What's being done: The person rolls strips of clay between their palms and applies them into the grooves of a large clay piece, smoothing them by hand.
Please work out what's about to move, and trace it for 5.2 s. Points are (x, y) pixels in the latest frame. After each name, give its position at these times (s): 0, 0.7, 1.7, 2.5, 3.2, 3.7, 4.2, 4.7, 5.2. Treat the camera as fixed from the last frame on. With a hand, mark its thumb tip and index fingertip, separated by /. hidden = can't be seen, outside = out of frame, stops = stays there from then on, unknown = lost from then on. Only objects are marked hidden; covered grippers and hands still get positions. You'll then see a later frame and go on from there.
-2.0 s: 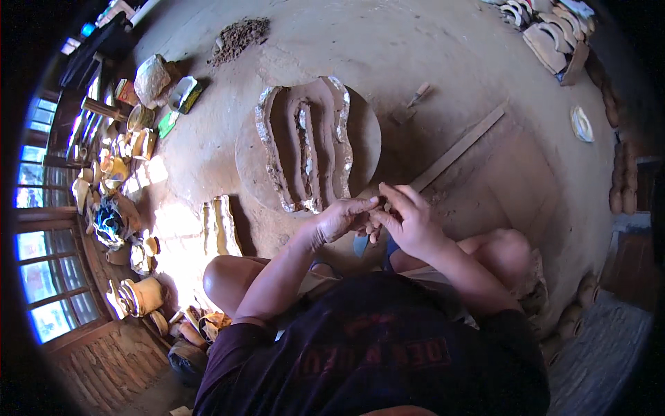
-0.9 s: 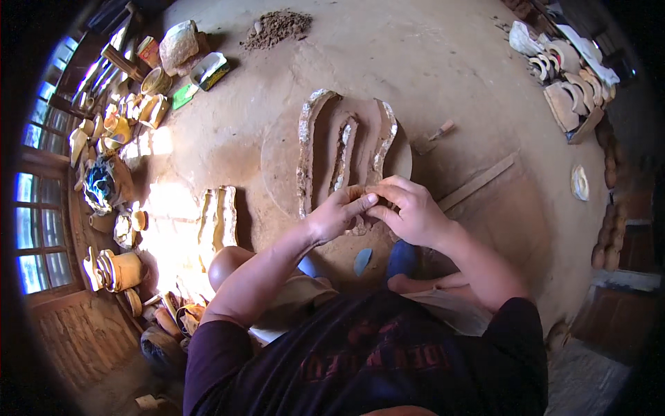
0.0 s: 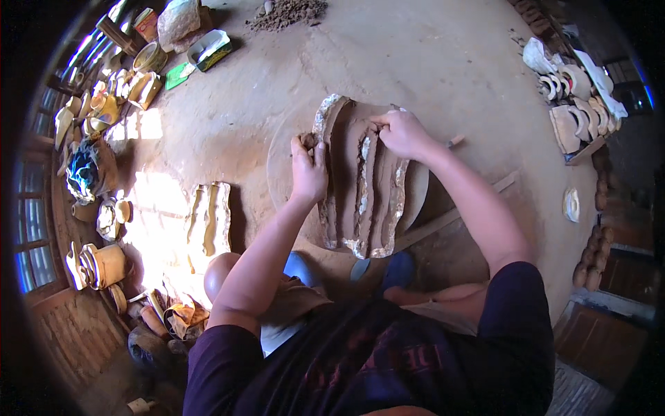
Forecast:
small roll of clay: (309, 140) (313, 147) (317, 137) (318, 137) (316, 140) (313, 142) (387, 241) (439, 239) (505, 274)
left hand: (321, 142)/(309, 139) (324, 150)/(312, 145) (327, 140)/(316, 134) (327, 141)/(317, 136) (324, 143)/(314, 139) (321, 145)/(313, 144) (391, 220)/(388, 228) (358, 194)/(330, 172) (287, 195)/(264, 183)
right hand: (386, 130)/(370, 122) (370, 150)/(373, 122) (374, 146)/(361, 115) (379, 140)/(361, 120) (382, 134)/(378, 128) (384, 171)/(386, 169) (395, 225)/(388, 209) (436, 232)/(428, 225) (517, 261)/(509, 254)

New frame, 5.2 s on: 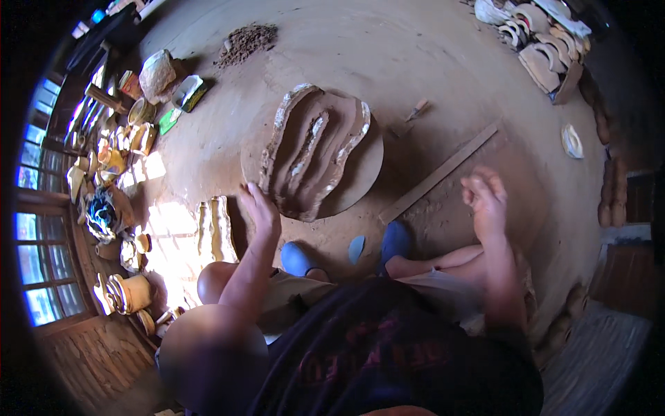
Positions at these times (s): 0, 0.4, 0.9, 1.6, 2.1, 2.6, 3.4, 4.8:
clay-lined grooved plaster mold: (311, 149) (317, 141) (314, 127) (322, 148) stops
small roll of clay: (475, 193) (530, 249) hidden hidden hidden hidden hidden (311, 185)
left hand: (256, 182)/(242, 181) (243, 173)/(260, 167) (268, 136)/(265, 134) (301, 118)/(293, 118) (268, 114)/(261, 114) (218, 135)/(207, 132) (453, 186)/(450, 169) (255, 173)/(298, 119)
right hand: (479, 174)/(471, 172) (553, 234)/(544, 227) (477, 388)/(471, 393) (451, 414)/outside (516, 374)/(515, 379) (529, 324)/(529, 324) (501, 267)/(500, 227) (317, 186)/(322, 106)

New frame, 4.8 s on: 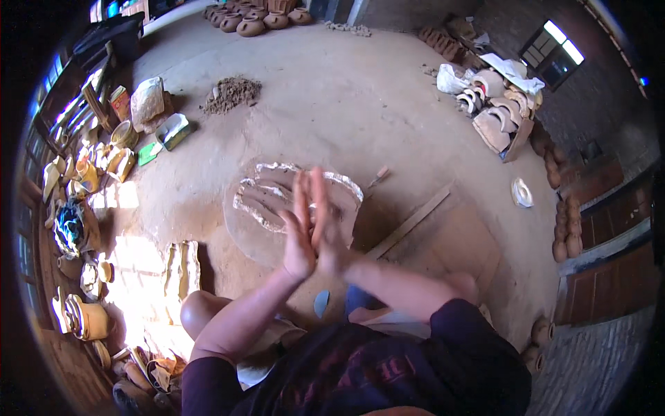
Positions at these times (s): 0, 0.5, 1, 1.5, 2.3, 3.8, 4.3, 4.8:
small roll of clay: (312, 227) (291, 220) (294, 205) (267, 189) (239, 178) stops
left hand: (268, 212)/(297, 175) (252, 202)/(276, 168) (272, 180)/(282, 165) (274, 174)/(278, 187) (249, 174)/(247, 179) (262, 178)/(251, 183) stops
right hand: (329, 222)/(325, 167) (313, 175)/(301, 170) (291, 156)/(287, 148) (283, 188)/(282, 185) (266, 178)/(266, 172) (285, 188)/(291, 188) (294, 194)/(298, 188) (308, 200)/(313, 197)

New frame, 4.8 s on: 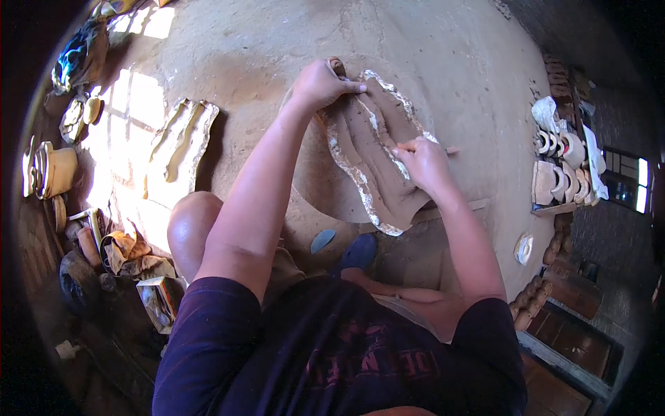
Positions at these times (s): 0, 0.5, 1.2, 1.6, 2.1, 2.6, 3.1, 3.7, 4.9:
small roll of clay: (336, 68) (336, 66) (332, 69) (333, 69) (334, 70) (335, 67) (335, 66) (307, 81) (322, 73)
left hand: (364, 90)/(342, 82) (364, 89)/(342, 82) (361, 91)/(337, 84) (362, 91)/(336, 82) (363, 93)/(339, 84) (366, 91)/(342, 80) (364, 89)/(342, 81) (326, 78)/(316, 87) (350, 83)/(330, 81)
right hand: (397, 152)/(403, 150) (398, 143)/(401, 140) (414, 174)/(419, 171) (407, 163)/(411, 160) (393, 147)/(400, 144) (386, 133)/(391, 130) (406, 164)/(412, 165) (395, 167)/(409, 146) (359, 89)/(366, 86)

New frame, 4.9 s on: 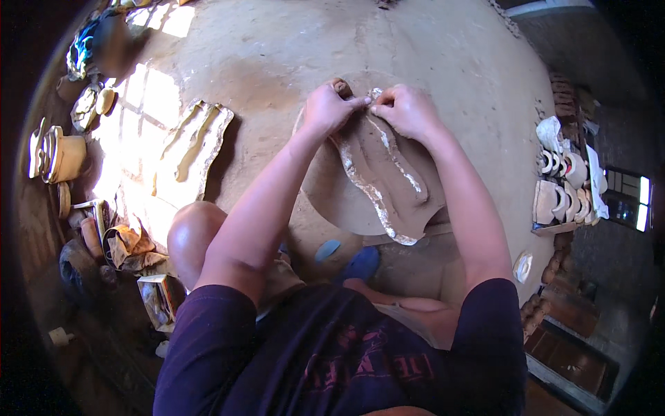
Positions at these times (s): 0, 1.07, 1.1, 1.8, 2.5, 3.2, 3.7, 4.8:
small roll of clay: (340, 87) (339, 77) (341, 76) (416, 114) (407, 107) (359, 83) (343, 76) (338, 89)
left hand: (366, 99)/(346, 95) (371, 87)/(354, 84) (368, 80)/(352, 79) (442, 123)/(435, 129) (425, 124)/(423, 119) (373, 86)/(362, 84) (359, 79)/(346, 81) (361, 97)/(349, 96)
right hand: (375, 105)/(381, 102) (414, 178)/(422, 178) (417, 181)/(425, 181) (435, 137)/(438, 128) (427, 137)/(429, 126) (445, 161)/(443, 159) (439, 165)/(439, 161) (423, 163)/(422, 159)

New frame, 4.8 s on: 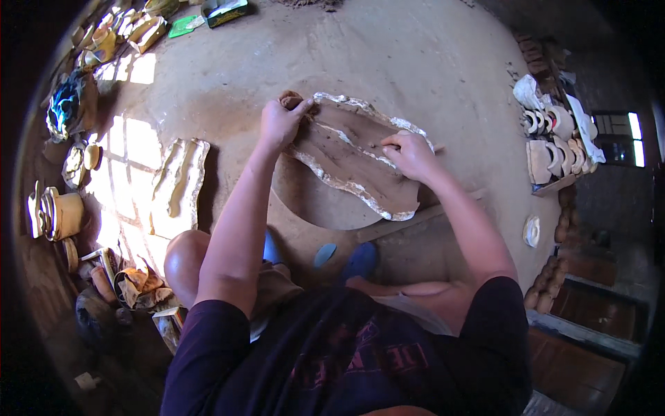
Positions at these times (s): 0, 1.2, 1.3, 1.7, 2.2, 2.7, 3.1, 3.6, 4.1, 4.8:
clay-lined grooved plaster mold: (359, 154) (360, 151) (357, 150) (357, 147) (365, 151) (365, 144) (363, 137) (362, 131) (357, 133) (363, 134)
small roll of clay: (291, 101) (284, 116) (283, 113) (289, 107) (297, 111) (308, 132) (319, 148) (309, 120) (307, 121) (311, 116)
left hand: (312, 103)/(303, 105) (303, 116)/(293, 121) (299, 108)/(287, 110) (308, 106)/(302, 107) (315, 117)/(303, 122) (325, 146)/(310, 151) (333, 163)/(325, 167) (328, 125)/(312, 129) (325, 119)/(314, 113) (329, 116)/(318, 112)
right hand: (387, 150)/(387, 146) (405, 151)/(405, 146) (402, 149)/(402, 146) (402, 147)/(404, 147) (408, 139)/(410, 139) (395, 114)/(399, 118) (377, 102)/(383, 108) (376, 99)/(382, 93) (352, 105)/(351, 81) (380, 137)/(348, 116)

